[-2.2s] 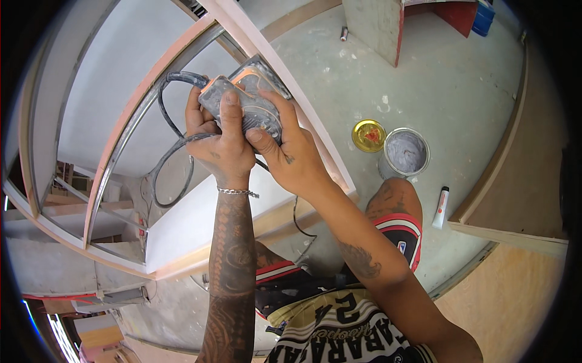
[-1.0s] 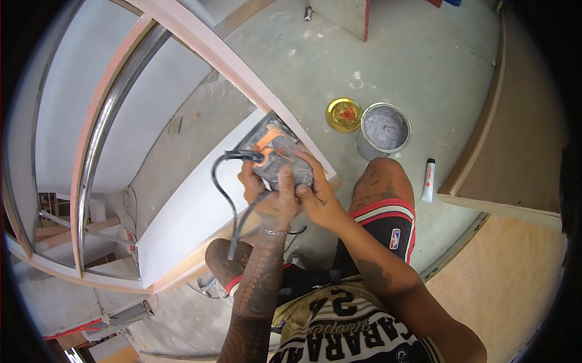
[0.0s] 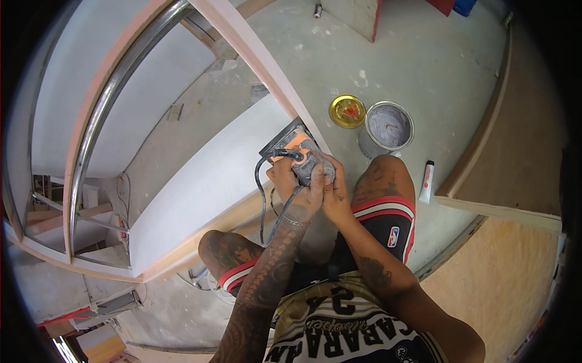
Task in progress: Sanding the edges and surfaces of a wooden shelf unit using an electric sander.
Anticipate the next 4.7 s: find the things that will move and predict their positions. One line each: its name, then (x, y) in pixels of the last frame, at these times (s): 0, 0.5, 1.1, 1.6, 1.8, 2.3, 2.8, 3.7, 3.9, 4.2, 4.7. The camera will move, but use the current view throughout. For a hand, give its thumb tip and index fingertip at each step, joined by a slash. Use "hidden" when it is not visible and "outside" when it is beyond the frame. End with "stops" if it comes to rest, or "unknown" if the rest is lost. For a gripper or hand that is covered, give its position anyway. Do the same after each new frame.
gray and orange electric sander: (297, 152) (293, 144) (310, 167) (302, 158) (303, 161) (297, 152) (293, 149) (280, 138) (295, 153) (299, 159) (294, 152)
left hand: (318, 166)/(290, 146) (317, 159)/(290, 141) (337, 184)/(317, 168) (332, 175)/(310, 159) (327, 176)/(302, 157) (319, 169)/(295, 148) (307, 167)/(281, 146) (279, 156)/(250, 133) (297, 171)/(272, 150) (304, 176)/(281, 156) (298, 167)/(272, 145)
right hand: (327, 174)/(324, 152) (325, 167)/(320, 147) (340, 180)/(332, 172) (341, 170)/(327, 165) (339, 171)/(325, 165) (335, 165)/(320, 158) (317, 164)/(316, 157) (291, 161)/(303, 149) (305, 173)/(313, 162) (313, 177)/(318, 166) (308, 169)/(314, 159)

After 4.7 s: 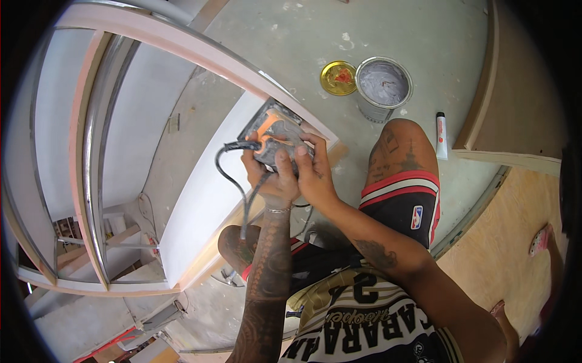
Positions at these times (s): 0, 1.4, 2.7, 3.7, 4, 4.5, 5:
gray and orange electric sander: (275, 135) (305, 147) (314, 139) (282, 132) (295, 143) (287, 141) (285, 140)
left hand: (280, 150)/(249, 134) (336, 157)/(313, 146) (345, 156)/(325, 144) (313, 148)/(285, 130) (325, 158)/(299, 141) (312, 157)/(285, 142) (312, 151)/(282, 137)
right hand: (294, 150)/(302, 137) (341, 149)/(333, 151) (366, 143)/(352, 142) (338, 134)/(320, 133) (342, 146)/(327, 147) (332, 145)/(319, 143) (328, 140)/(318, 139)

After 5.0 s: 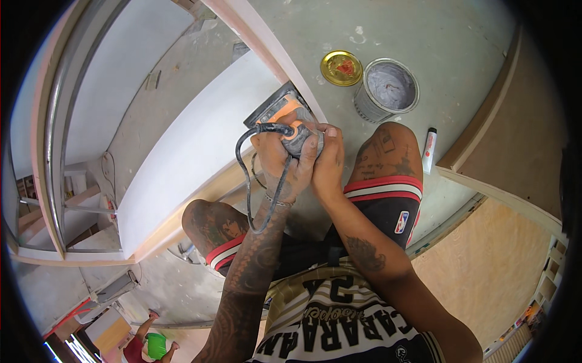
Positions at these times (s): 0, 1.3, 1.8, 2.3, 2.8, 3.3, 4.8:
gray and orange electric sander: (286, 118) (260, 86) (295, 131) (300, 137) (302, 134) (309, 123) (307, 136)
left hand: (314, 136)/(285, 114) (254, 80)/(214, 62) (312, 146)/(286, 127) (322, 152)/(302, 136) (336, 151)/(317, 136) (340, 157)/(311, 126) (323, 161)/(306, 136)
right hand: (330, 128)/(317, 125) (283, 87)/(284, 94) (323, 139)/(318, 139) (333, 145)/(323, 147) (343, 145)/(329, 144) (362, 132)/(344, 131) (341, 149)/(327, 148)

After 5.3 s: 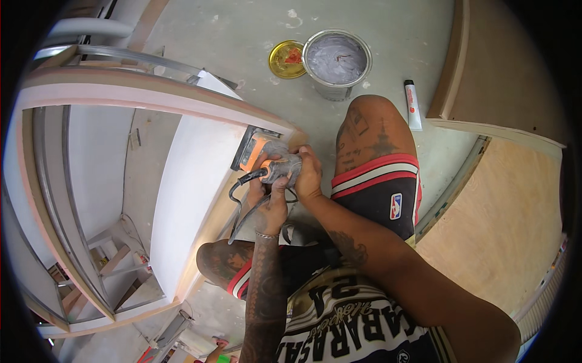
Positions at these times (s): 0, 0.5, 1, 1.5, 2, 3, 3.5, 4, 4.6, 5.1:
gray and orange electric sander: (266, 156) (267, 156) (264, 155) (266, 154) (249, 153) (251, 161) (257, 156) (261, 152) (252, 149) (246, 149)
left hand: (284, 174)/(265, 154) (285, 173)/(273, 156) (279, 172)/(267, 156) (277, 170)/(267, 156) (256, 172)/(246, 157) (251, 184)/(242, 172) (265, 173)/(253, 162) (273, 166)/(257, 156) (272, 164)/(251, 151) (262, 164)/(243, 151)
right hand: (304, 149)/(292, 155) (305, 147)/(293, 153) (298, 148)/(292, 153) (299, 147)/(290, 152) (285, 145)/(278, 152) (282, 158)/(275, 163) (293, 152)/(284, 156) (300, 144)/(287, 149) (299, 138)/(287, 146) (295, 138)/(282, 143)

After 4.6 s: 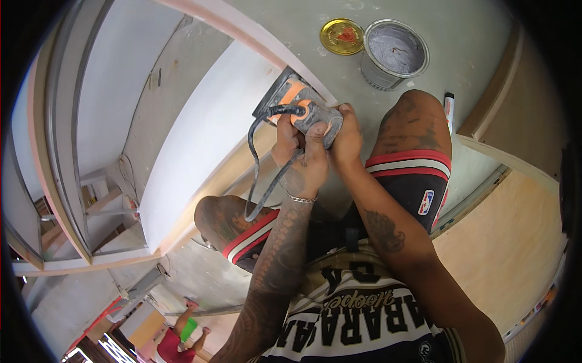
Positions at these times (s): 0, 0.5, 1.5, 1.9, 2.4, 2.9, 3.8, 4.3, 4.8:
gray and orange electric sander: (297, 104) (293, 101) (299, 108) (300, 110) (287, 97) (249, 78) (302, 109) (302, 110) (218, 58)
left hand: (322, 123)/(299, 104) (315, 118)/(294, 100) (311, 126)/(298, 111) (313, 128)/(301, 113) (283, 113)/(267, 94) (216, 94)/(216, 71) (314, 126)/(299, 112) (312, 129)/(298, 113) (174, 67)/(173, 51)
right hand: (346, 108)/(331, 113) (343, 107)/(327, 109) (339, 114)/(323, 118) (340, 116)/(326, 119) (330, 102)/(314, 107) (297, 77)/(289, 87) (342, 115)/(328, 119) (340, 117)/(328, 121) (272, 52)/(258, 66)

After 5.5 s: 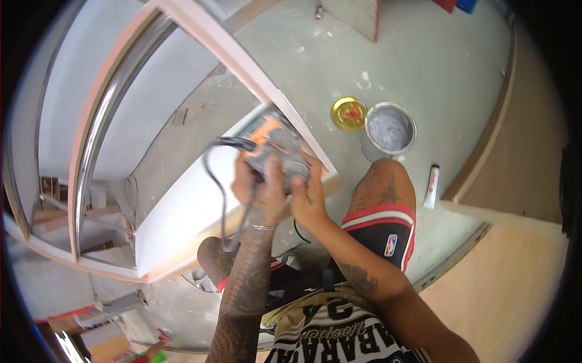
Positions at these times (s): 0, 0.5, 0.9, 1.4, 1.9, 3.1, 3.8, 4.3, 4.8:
gray and orange electric sander: (276, 147) (237, 112) (154, 37) (116, 14) (112, 9) hidden (96, 1) stops
left hand: (270, 155)/(260, 145) (230, 107)/(221, 97) (126, 12)/(133, 19) unknown
right hand: (292, 176)/(303, 151) (266, 137)/(275, 119) (169, 36)/(195, 40) (115, 7)/(156, 5) outside (288, 59)/(263, 63) (316, 151)/(306, 156) (319, 149)/(309, 154) (323, 145)/(313, 151)

